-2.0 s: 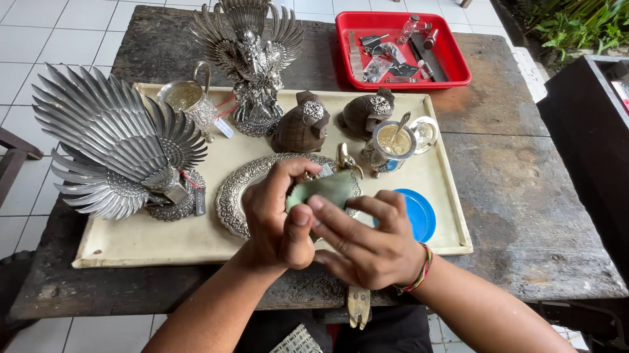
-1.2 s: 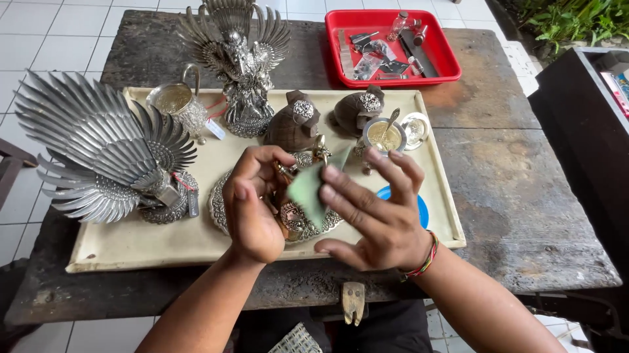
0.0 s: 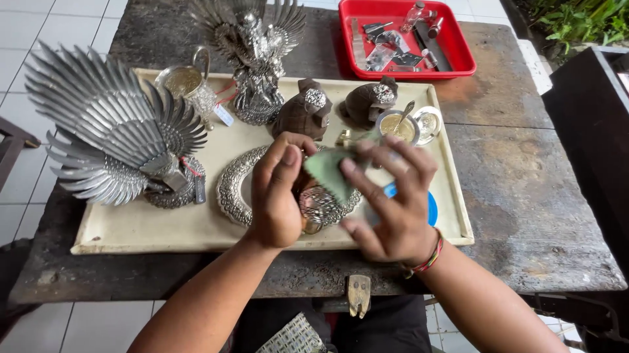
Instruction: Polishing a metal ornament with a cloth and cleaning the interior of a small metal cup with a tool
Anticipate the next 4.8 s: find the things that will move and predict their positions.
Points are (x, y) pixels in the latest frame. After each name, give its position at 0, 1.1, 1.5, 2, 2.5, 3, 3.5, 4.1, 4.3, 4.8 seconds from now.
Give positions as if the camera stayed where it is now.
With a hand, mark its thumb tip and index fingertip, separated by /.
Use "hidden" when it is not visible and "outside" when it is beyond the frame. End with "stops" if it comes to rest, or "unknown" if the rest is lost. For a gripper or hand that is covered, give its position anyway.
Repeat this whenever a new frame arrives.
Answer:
green polishing cloth: (332, 171) (365, 168) (375, 166) (317, 189) (324, 192) (317, 205) (316, 170) (307, 209) (317, 180) (296, 207)
brass and silver bull figurine: (319, 184) (340, 180) (344, 176) (318, 176) (312, 179) (317, 178) (299, 190) (311, 180) (305, 186) (308, 180)
left hand: (295, 153)/(314, 161) (327, 196)/(331, 173) (337, 206)/(344, 158) (294, 184)/(320, 157) (287, 187)/(319, 156) (287, 191)/(321, 159) (251, 179)/(300, 162) (238, 158)/(304, 156) (226, 144)/(293, 148) (220, 143)/(290, 149)
right hand: (349, 226)/(345, 167) (348, 222)/(361, 174) (363, 213)/(365, 172) (317, 251)/(313, 209) (344, 231)/(331, 191) (320, 266)/(314, 214) (327, 249)/(331, 177) (318, 255)/(315, 209) (324, 242)/(326, 179) (312, 269)/(304, 214)

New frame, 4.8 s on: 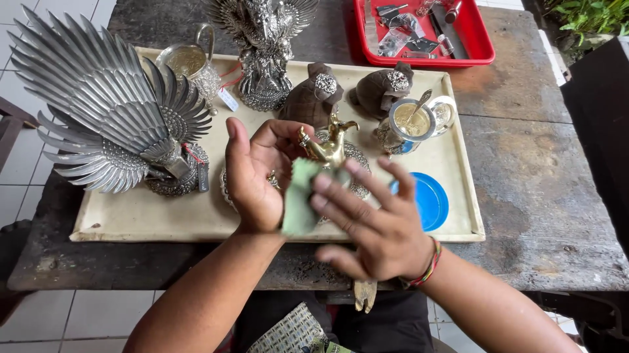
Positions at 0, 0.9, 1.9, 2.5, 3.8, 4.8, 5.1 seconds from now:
green polishing cloth: (306, 194) (312, 201) (381, 158) (374, 160) (406, 155) (394, 177) (399, 175)
brass and silver bull figurine: (319, 167) (321, 166) (357, 176) (363, 179) (377, 175) (369, 179) (365, 182)
left hand: (230, 124)/(302, 133) (242, 124)/(313, 136) (369, 184)/(358, 171) (371, 185)/(363, 177) (395, 196)/(401, 180) (386, 200)/(380, 191) (388, 196)/(379, 184)
right hand: (320, 258)/(313, 202) (327, 246)/(317, 209) (385, 176)/(388, 167) (375, 177)/(370, 177) (408, 161)/(411, 166) (403, 164)/(394, 150) (403, 152)/(408, 165)

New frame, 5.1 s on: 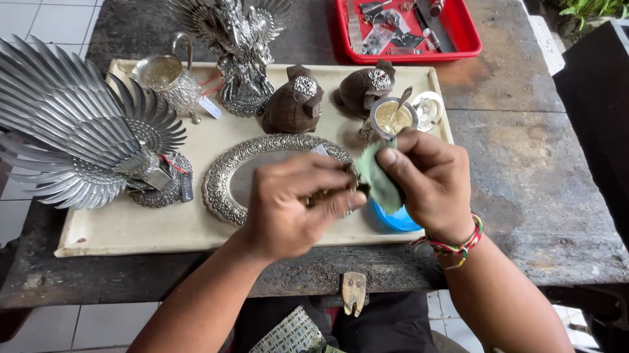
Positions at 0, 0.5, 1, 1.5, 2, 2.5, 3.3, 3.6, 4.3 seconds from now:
green polishing cloth: (380, 175) (412, 143) (391, 169) (396, 166) (415, 148) (438, 120) (331, 156) (337, 157) (350, 132)
brass and silver bull figurine: (342, 184) (368, 154) (353, 176) (360, 169) (374, 177) (365, 156) (343, 152) (336, 158) (329, 160)
left hand: (365, 197)/(357, 186) (366, 121)/(363, 137) (348, 146)/(348, 150) (369, 202)/(372, 143) (395, 233)/(378, 138) (377, 194)/(377, 142) (352, 194)/(342, 136) (349, 191)/(341, 136) (342, 186)/(333, 134)
right hand: (383, 151)/(389, 164) (416, 126)/(408, 124) (405, 168)/(403, 155) (415, 169)/(414, 155) (433, 134)/(430, 148) (470, 119)/(455, 113) (374, 234)/(335, 162) (371, 219)/(345, 152) (364, 198)/(353, 127)

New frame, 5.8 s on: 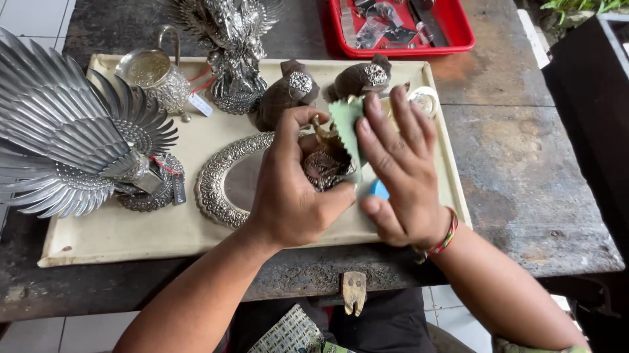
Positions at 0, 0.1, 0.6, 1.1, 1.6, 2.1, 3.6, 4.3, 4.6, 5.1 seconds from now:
green polishing cloth: (350, 131) (341, 142) (356, 125) (387, 146) (394, 153) (393, 154) (390, 178) (401, 199) (405, 199) (398, 187)
brass and silver bull figurine: (330, 157) (328, 158) (331, 156) (355, 172) (357, 180) (355, 182) (355, 195) (367, 214) (365, 212) (363, 207)
left hand: (350, 180)/(328, 126) (348, 188)/(329, 127) (348, 180)/(329, 122) (360, 201)/(360, 136) (357, 211)/(366, 149) (354, 212)/(365, 149) (350, 214)/(366, 155) (351, 237)/(379, 177) (351, 238)/(382, 181) (350, 231)/(376, 167)
right hand: (371, 206)/(358, 126) (371, 220)/(355, 139) (380, 197)/(369, 109) (402, 146)/(396, 127) (412, 151)/(399, 144) (411, 155)/(404, 149) (413, 177)/(402, 162) (420, 223)/(416, 201) (428, 215)/(425, 201) (393, 227)/(403, 192)

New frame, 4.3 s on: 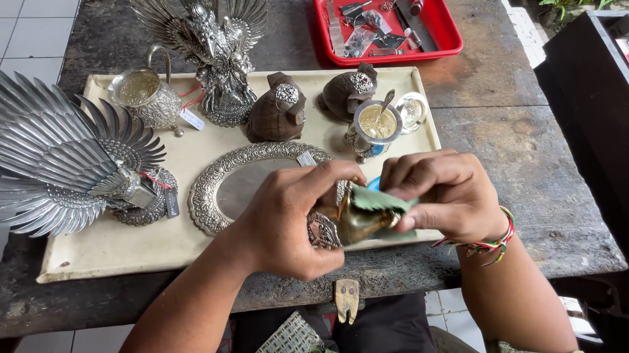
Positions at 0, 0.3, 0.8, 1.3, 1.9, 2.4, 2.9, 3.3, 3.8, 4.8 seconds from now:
green polishing cloth: (381, 206) (384, 206) (380, 194) (382, 192) (380, 188) (378, 188) (383, 182) (393, 182) (391, 189) (386, 180)
brass and silver bull figurine: (349, 222) (347, 220) (346, 214) (345, 214) (342, 213) (343, 211) (339, 209) (340, 213) (345, 215) (349, 204)
left hand: (336, 245)/(359, 185) (334, 246)/(361, 189) (335, 239)/(356, 175) (337, 244)/(356, 172) (333, 242)/(354, 173) (335, 240)/(353, 169) (340, 245)/(357, 179) (329, 259)/(334, 159) (347, 257)/(362, 191) (349, 236)/(358, 175)
right hand: (399, 229)/(396, 207) (406, 221)/(405, 208) (376, 234)/(385, 199) (389, 224)/(380, 195) (402, 205)/(395, 194) (384, 219)/(379, 191) (449, 176)/(408, 174) (433, 191)/(421, 152) (398, 225)/(398, 205) (391, 198)/(408, 191)

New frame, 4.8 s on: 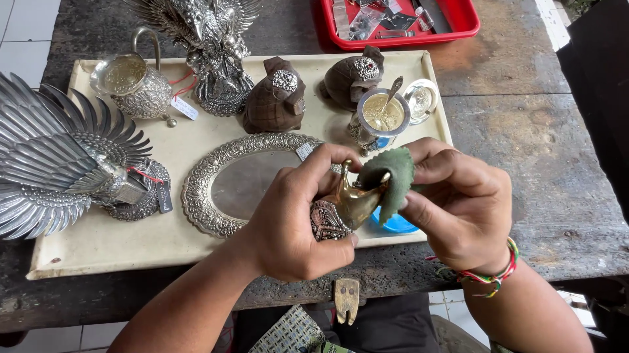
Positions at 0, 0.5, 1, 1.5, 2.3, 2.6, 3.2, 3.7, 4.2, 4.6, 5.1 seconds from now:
green polishing cloth: (390, 179) (401, 171) (381, 179) (387, 194) (384, 188) (368, 185) (383, 187) (375, 168) (367, 163) (369, 160) (418, 139)
brass and silver bull figurine: (349, 205) (356, 200) (352, 204) (352, 213) (334, 188) (333, 191) (336, 191) (335, 185) (335, 180) (335, 175) (336, 171)
left hand: (349, 240)/(359, 174) (372, 236)/(372, 155) (369, 209)/(364, 181) (372, 222)/(366, 198) (351, 192)/(345, 170) (352, 192)/(345, 174) (354, 197)/(348, 175) (356, 192)/(339, 164) (324, 183)/(331, 149) (325, 182)/(330, 149) (332, 190)/(319, 144)
right hand: (396, 199)/(414, 192) (413, 174)/(415, 174) (384, 186)/(390, 189) (391, 199)/(409, 206) (386, 190)/(401, 190) (377, 194)/(362, 172) (389, 199)/(399, 194) (384, 188)/(378, 174) (380, 185)/(364, 167) (385, 181)/(370, 164) (448, 137)/(430, 136)

